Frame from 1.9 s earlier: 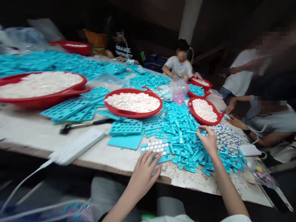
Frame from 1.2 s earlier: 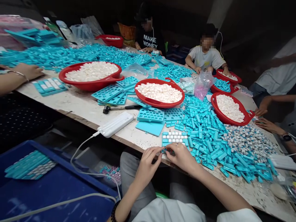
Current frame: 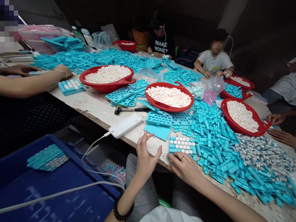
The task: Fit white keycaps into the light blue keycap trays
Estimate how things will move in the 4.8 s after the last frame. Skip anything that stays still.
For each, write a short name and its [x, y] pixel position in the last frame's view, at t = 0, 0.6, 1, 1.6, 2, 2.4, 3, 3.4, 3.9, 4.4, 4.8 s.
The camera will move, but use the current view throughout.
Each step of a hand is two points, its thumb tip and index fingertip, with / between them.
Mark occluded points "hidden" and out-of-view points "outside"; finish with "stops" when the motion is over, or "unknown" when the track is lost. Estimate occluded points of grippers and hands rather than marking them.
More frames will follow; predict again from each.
white keycap: hidden hidden [149, 90] [170, 120] [173, 155] [172, 155] [171, 156] hidden hidden hidden [174, 155]
left hand: [160, 144]/[147, 129] [155, 138]/[149, 151] [154, 94]/[150, 93] [171, 118]/[170, 121] [175, 155]/[174, 151] [173, 153]/[172, 150] [175, 152]/[168, 159] [177, 152]/[169, 158] [178, 154]/[169, 158] [182, 155]/[170, 159] [181, 151]/[176, 156]
right hand: [173, 161]/[167, 155] [181, 154]/[180, 155] [186, 156]/[190, 169] [184, 158]/[187, 168] [177, 160]/[173, 155] [174, 158]/[173, 155] [173, 155]/[172, 154] [175, 155]/[172, 153] [175, 155]/[174, 156] [175, 155]/[174, 153] [176, 155]/[176, 153]

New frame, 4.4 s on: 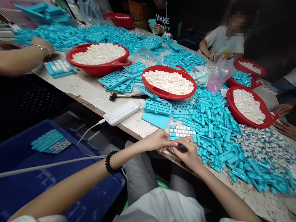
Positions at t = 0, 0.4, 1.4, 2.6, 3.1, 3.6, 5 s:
small blue and white key switch: hidden hidden hidden hidden hidden [259, 135] [192, 140]
left hand: [180, 145]/[168, 149] [179, 141]/[173, 147] [175, 143]/[166, 149] [179, 145]/[168, 150] [178, 143]/[167, 152] [175, 142]/[166, 151] [173, 132]/[172, 136]
right hand: [173, 145]/[171, 143] [174, 145]/[174, 144] [171, 144]/[170, 143] [171, 145]/[172, 145] [190, 139]/[189, 135] [260, 135]/[258, 133] [194, 142]/[192, 141]

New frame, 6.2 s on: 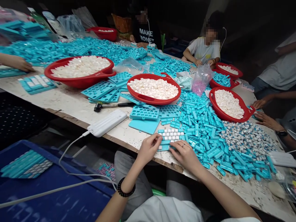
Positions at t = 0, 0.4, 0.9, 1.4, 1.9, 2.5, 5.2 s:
light blue keycap tray with white keys: [171, 139] [171, 139] [177, 140] [177, 140] [171, 139] [170, 139] [160, 156]
long light blue keycap: hidden hidden [200, 112] [192, 110] [169, 142] [170, 145] [161, 166]
left hand: [162, 138]/[162, 142] [160, 122]/[152, 130] [199, 114]/[201, 111] [197, 110]/[193, 114] [168, 144]/[167, 149] [165, 153]/[170, 146] [149, 170]/[160, 166]
right hand: [171, 149]/[168, 145] [172, 148]/[173, 150] [165, 157]/[178, 162] [180, 144]/[178, 141] [175, 145]/[173, 141] [174, 148]/[172, 145] unknown

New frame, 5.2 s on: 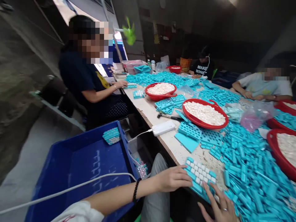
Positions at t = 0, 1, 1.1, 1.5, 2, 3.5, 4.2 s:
light blue keycap tray with white keys: [200, 177] [202, 170] [202, 170] [202, 174] [201, 194] outside [203, 173]
white keycap: hidden hidden hidden hidden [178, 196] hidden [194, 177]
long light blue keycap: [198, 188] hidden hidden hidden [194, 208] hidden [203, 181]
left hand: [186, 184]/[197, 188] [188, 168]/[194, 157] [188, 168]/[193, 159] [193, 173]/[199, 162] [193, 187]/[201, 190] outside [195, 165]/[209, 169]

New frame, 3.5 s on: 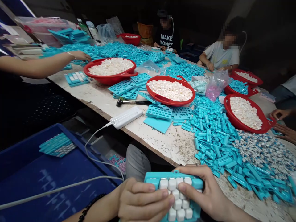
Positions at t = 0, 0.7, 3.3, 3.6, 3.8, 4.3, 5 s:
light blue keycap tray with white keys: [174, 197] [174, 149] [175, 144] [175, 144] [176, 143] [176, 144] [174, 144]
small blue and white key switch: hidden [255, 149] hidden hidden hidden [185, 153] [184, 153]
left hand: [157, 216]/[165, 214] [166, 145]/[179, 144] unknown
right hand: [180, 188]/[178, 169] [256, 147]/[255, 146] [189, 152]/[186, 150] [189, 151]/[186, 150] [189, 151]/[185, 150] [197, 142]/[197, 140] [193, 133]/[189, 130]

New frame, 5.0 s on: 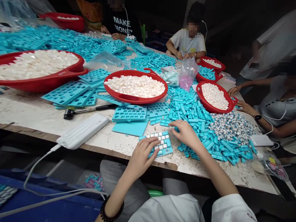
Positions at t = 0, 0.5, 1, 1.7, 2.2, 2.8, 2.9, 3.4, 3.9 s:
right hand: [173, 128]/[168, 126] [173, 125]/[169, 124] [188, 107]/[186, 104] [192, 111]/[188, 109] [187, 111]/[183, 107] [189, 104]/[186, 103] [190, 106]/[187, 103] [182, 103]/[180, 102] [178, 103]/[174, 104]

